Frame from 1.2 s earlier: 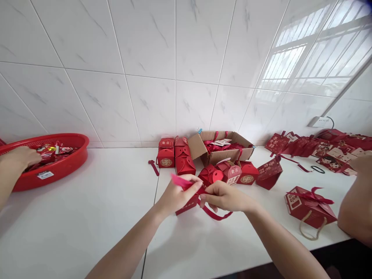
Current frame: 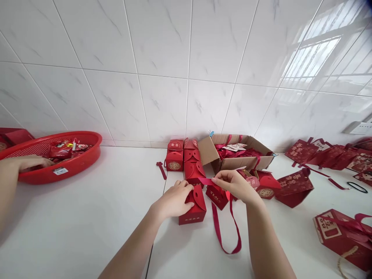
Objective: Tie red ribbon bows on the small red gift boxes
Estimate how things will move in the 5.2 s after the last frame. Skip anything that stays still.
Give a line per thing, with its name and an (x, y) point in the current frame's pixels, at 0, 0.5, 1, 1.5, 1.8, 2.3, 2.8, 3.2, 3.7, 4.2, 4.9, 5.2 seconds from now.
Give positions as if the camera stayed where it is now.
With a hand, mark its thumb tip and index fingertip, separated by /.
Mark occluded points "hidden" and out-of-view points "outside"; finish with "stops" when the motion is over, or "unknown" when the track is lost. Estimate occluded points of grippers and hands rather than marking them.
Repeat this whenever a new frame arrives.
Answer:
small red gift box with petal flaps: (192, 206) (193, 207) (193, 207) (193, 208) (195, 205) (197, 204) stops
red satin ribbon: (224, 232) (227, 236) (224, 232) (224, 228) (223, 219) (223, 204) (220, 220) (219, 221) (219, 223) (220, 222) (204, 192) (204, 192)
left hand: (193, 202)/(195, 194) (197, 199)/(197, 193) (197, 198)/(197, 195) (198, 185)/(197, 191) (195, 173)/(194, 179) (199, 201)/(192, 187) (192, 191)/(191, 186) (193, 190)/(191, 187) (192, 186)/(190, 192) (187, 177)/(184, 184) (170, 167)/(173, 171) (162, 164)/(165, 167)
right hand: (212, 178)/(218, 187) (213, 188)/(227, 194) (206, 186)/(216, 194) (204, 180)/(201, 182) (198, 182)/(194, 181) (221, 174)/(215, 173) (198, 188)/(198, 194) (197, 190)/(197, 196) (194, 191)/(192, 194) (196, 190)/(194, 183) (232, 203)/(233, 216) (248, 207)/(246, 208)

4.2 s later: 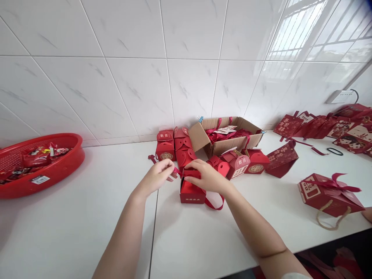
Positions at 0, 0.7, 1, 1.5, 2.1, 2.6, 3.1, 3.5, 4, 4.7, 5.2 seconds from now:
red satin ribbon: (213, 203) (194, 178) (194, 178) (195, 178) (203, 173) (198, 162) (194, 159) (198, 154) (202, 154) (202, 157) (201, 163)
left hand: (176, 166)/(174, 174) (153, 159)/(157, 162) (143, 157)/(146, 159) (142, 151)/(145, 155) (181, 132)/(179, 136) (190, 130)/(193, 132) (192, 130)/(197, 132) (197, 133)/(199, 126) (198, 135)/(203, 125) (197, 136)/(200, 148) (207, 145)/(204, 147)
right hand: (187, 177)/(185, 171) (224, 184)/(226, 195) (238, 185)/(237, 185) (243, 173)/(247, 176) (217, 145)/(220, 145) (205, 135)/(207, 138) (195, 140)/(192, 142) (197, 136)/(200, 146) (203, 136)/(203, 140) (210, 149)/(203, 152) (211, 154)/(200, 158)

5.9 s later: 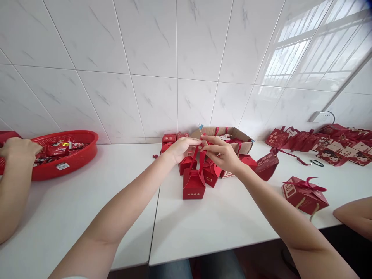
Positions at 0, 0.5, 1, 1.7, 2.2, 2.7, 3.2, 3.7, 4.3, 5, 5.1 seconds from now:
small red gift box with petal flaps: (194, 186) (194, 186) (196, 187) (197, 188) (197, 194) (195, 196) stops
red satin ribbon: (199, 154) (196, 171) (197, 179) (200, 180) (201, 183) (206, 193) (209, 187) (202, 182) (198, 183) stops
left hand: (203, 142)/(203, 143) (172, 153)/(173, 154) (161, 163)/(163, 164) (170, 166)/(162, 158) (197, 195)/(200, 182) (195, 191)/(193, 188) (196, 191)/(193, 187) (200, 180)/(199, 180) (189, 182)/(194, 183) (193, 177)/(186, 182) (197, 176)/(192, 179)
right hand: (208, 152)/(201, 153) (231, 178)/(228, 178) (244, 194)/(242, 196) (246, 181)/(250, 175) (206, 185)/(206, 185) (206, 193)/(211, 199) (214, 188)/(213, 191) (207, 180)/(203, 179) (199, 182)/(197, 185) (197, 183)/(196, 185) (197, 184)/(196, 187)

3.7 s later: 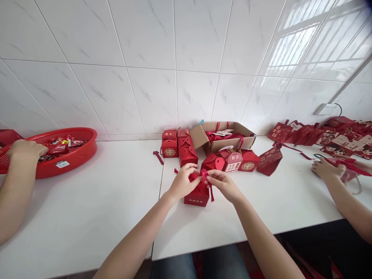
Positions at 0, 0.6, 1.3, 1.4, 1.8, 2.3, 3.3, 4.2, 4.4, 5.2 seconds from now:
red satin ribbon: (203, 178) (199, 180) (197, 179) (198, 179) (197, 179) (198, 177) (196, 182) (198, 180) stops
left hand: (201, 177)/(201, 176) (190, 179)/(195, 179) (194, 174)/(187, 179) (198, 173)/(193, 176) (198, 164)/(195, 164) (195, 178)/(192, 178) (193, 182)/(194, 181) (193, 178)/(196, 179) (195, 177)/(197, 177) (193, 180)/(196, 182)
right hand: (208, 177)/(204, 176) (200, 179)/(198, 181) (198, 180)/(197, 182) (198, 181)/(197, 183) (196, 179)/(199, 185) (196, 180)/(201, 177) (199, 182)/(194, 181) (198, 180)/(196, 183) (197, 178)/(196, 184) (204, 184)/(201, 181)

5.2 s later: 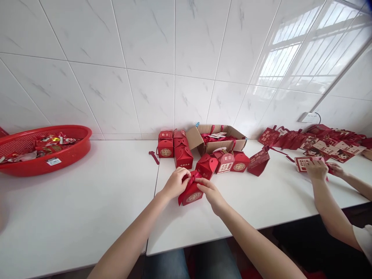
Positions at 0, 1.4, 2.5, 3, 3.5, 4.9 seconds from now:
left hand: (188, 177)/(190, 179) (189, 176)/(190, 169) (188, 177)/(191, 168) (187, 177)/(190, 169) (187, 174)/(189, 167) (185, 172)/(188, 165)
right hand: (198, 182)/(195, 180) (194, 179)/(192, 175) (199, 173)/(195, 168) (201, 180)/(189, 181) (199, 182)/(190, 176) (197, 183)/(188, 182)

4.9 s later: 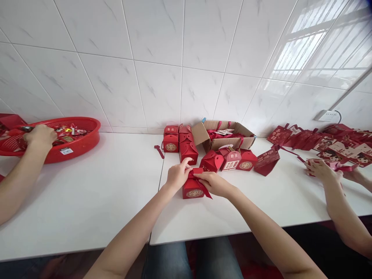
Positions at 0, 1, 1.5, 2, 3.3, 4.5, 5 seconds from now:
left hand: (189, 168)/(192, 161) (187, 166)/(189, 160) (203, 190)/(204, 179) (197, 188)/(200, 187) (189, 189)/(195, 191) (196, 166)/(194, 169) (193, 167)/(192, 170)
right hand: (201, 179)/(192, 177) (201, 179)/(195, 176) (202, 174)/(198, 170) (191, 168)/(194, 171) (198, 166)/(200, 168) (197, 174)/(200, 176) (196, 176)/(205, 175)

